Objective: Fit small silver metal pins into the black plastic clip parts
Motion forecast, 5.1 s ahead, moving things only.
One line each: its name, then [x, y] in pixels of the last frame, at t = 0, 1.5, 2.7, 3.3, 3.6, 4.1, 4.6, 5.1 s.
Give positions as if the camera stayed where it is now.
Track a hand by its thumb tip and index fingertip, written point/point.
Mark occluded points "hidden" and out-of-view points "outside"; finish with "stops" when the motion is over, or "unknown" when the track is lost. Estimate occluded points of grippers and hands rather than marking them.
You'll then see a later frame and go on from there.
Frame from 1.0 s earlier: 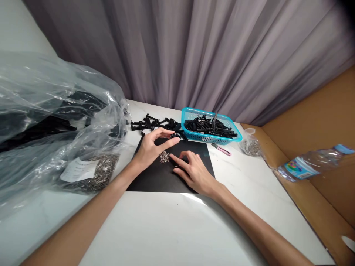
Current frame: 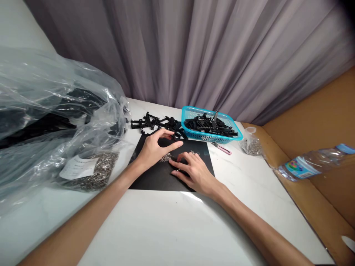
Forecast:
black plastic clip: [175, 137] [176, 144] [183, 151] [185, 152] [185, 151] [184, 146] [186, 152] [187, 151]
left hand: [182, 143]/[175, 135] [184, 152]/[177, 138] [186, 161]/[188, 142] [188, 160]/[191, 146] [188, 161]/[190, 158] [187, 157]/[189, 157] [191, 163]/[194, 143] [188, 161]/[195, 139]
right hand: [174, 172]/[170, 162] [201, 160]/[190, 155] [193, 159]/[191, 158] [192, 158]/[191, 159] [193, 158]/[196, 151] [193, 158]/[193, 154] [195, 156]/[194, 158] [193, 160]/[191, 162]

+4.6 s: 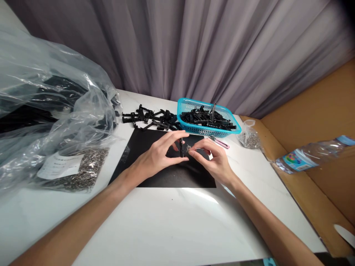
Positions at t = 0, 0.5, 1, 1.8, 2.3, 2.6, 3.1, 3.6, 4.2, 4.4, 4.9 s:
thin metal rod tool: [199, 151] [193, 154] [188, 161] [192, 158] [195, 154] [195, 153] [193, 153] [190, 156] [191, 158] [194, 153] hidden
left hand: [186, 158]/[189, 138] [183, 157]/[190, 133] [182, 157]/[190, 137] [182, 159]/[191, 142] [185, 158]/[190, 143] [187, 160]/[187, 138] [186, 159]/[184, 138] [183, 159]/[182, 139] [181, 161]/[183, 139] [186, 162]/[186, 139] [190, 165]/[185, 139]
right hand: [191, 152]/[190, 153] [188, 156]/[186, 158] [189, 159]/[184, 164] [187, 164]/[187, 163] [184, 165]/[188, 165] [200, 143]/[195, 155] [198, 145]/[191, 152] [193, 151]/[185, 157] [193, 153]/[184, 160] [201, 146]/[191, 154] [198, 144]/[191, 153]

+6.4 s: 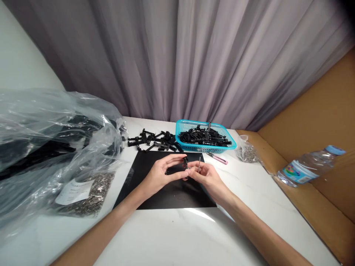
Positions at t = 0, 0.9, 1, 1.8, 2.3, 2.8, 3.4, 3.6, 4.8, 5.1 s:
black plastic clip: [186, 164] [191, 132] hidden hidden hidden hidden hidden hidden hidden hidden
black plastic clip: hidden hidden hidden [158, 151] [150, 145] [171, 156] [177, 156] [177, 161] [183, 169] [183, 167]
thin metal rod tool: [199, 164] hidden hidden [180, 190] [186, 185] [195, 169] stops
left hand: [187, 175]/[186, 157] [167, 157]/[166, 148] [166, 156]/[165, 146] [156, 153]/[159, 149] [154, 148]/[156, 145] [178, 159]/[176, 157] [183, 164]/[178, 145] [186, 173]/[180, 148] [189, 181]/[188, 156] [189, 180]/[187, 155]
right hand: [186, 171]/[187, 167] [190, 128]/[190, 130] [184, 140]/[183, 142] [179, 186]/[175, 182] [184, 177]/[181, 179] [188, 168]/[187, 171] [188, 167]/[189, 166] [189, 167]/[190, 166] [190, 169]/[189, 168] [190, 169]/[189, 169]

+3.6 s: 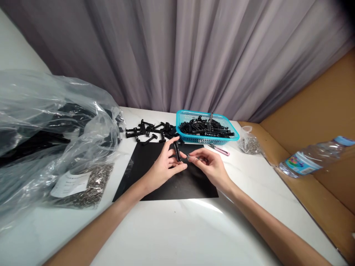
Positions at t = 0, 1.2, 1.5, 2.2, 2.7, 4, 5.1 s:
black plastic clip: [177, 152] [184, 160] [183, 159] [180, 155] [180, 153] [184, 161] [186, 165]
thin metal rod tool: [199, 157] [197, 160] [198, 159] [198, 160] [198, 159] hidden [193, 171]
left hand: [187, 164]/[180, 139] [190, 173]/[188, 148] [190, 171]/[188, 146] [184, 166]/[184, 141] [188, 165]/[183, 140] [184, 169]/[191, 146] [185, 172]/[196, 151]
right hand: [190, 158]/[190, 157] [191, 161]/[190, 160] [191, 161]/[190, 160] [190, 161]/[189, 162] [192, 158]/[191, 159] [191, 170]/[186, 174] [190, 175]/[191, 175]

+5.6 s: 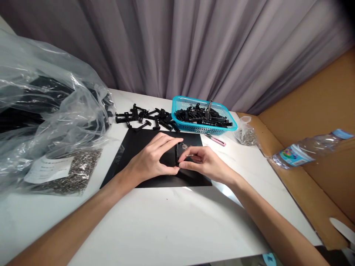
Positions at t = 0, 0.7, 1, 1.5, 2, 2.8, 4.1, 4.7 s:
black plastic clip: [176, 154] [176, 149] [176, 151] [175, 151] [176, 152] [174, 151] [173, 149] [172, 148]
thin metal rod tool: [189, 156] [185, 162] [181, 167] [188, 155] [192, 155] [192, 152] [183, 157] [194, 152]
left hand: [176, 161]/[185, 140] [177, 157]/[183, 134] [180, 159]/[185, 136] [177, 158]/[185, 136] [177, 160]/[185, 137] [175, 159]/[182, 139] [174, 159]/[175, 138] [178, 160]/[173, 139]
right hand: [179, 164]/[181, 164] [187, 158]/[182, 163] [187, 163]/[180, 166] [181, 162]/[180, 165] [181, 163]/[182, 163] [176, 162]/[183, 159] [187, 152]/[181, 157] [197, 154]/[190, 154]

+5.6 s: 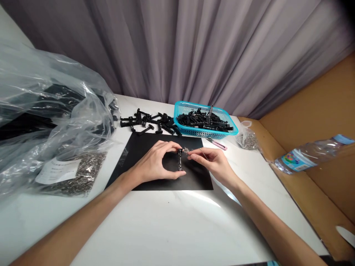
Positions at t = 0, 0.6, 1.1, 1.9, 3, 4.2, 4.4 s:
black plastic clip: [180, 160] [182, 163] [182, 163] [185, 167] [185, 166] [184, 167] [184, 162]
thin metal rod tool: [200, 153] [201, 154] [202, 154] [203, 164] [195, 172] [187, 185] [191, 179]
left hand: [183, 174]/[182, 152] [185, 177]/[184, 153] [184, 177]/[185, 154] [188, 182]/[188, 156] [185, 175]/[189, 154] [183, 174]/[189, 156] [184, 172]/[187, 152]
right hand: [192, 155]/[188, 155] [190, 159]/[188, 156] [189, 157]/[188, 154] [195, 157]/[190, 147] [192, 155]/[189, 154] [189, 166]/[182, 162] [190, 161]/[183, 157]

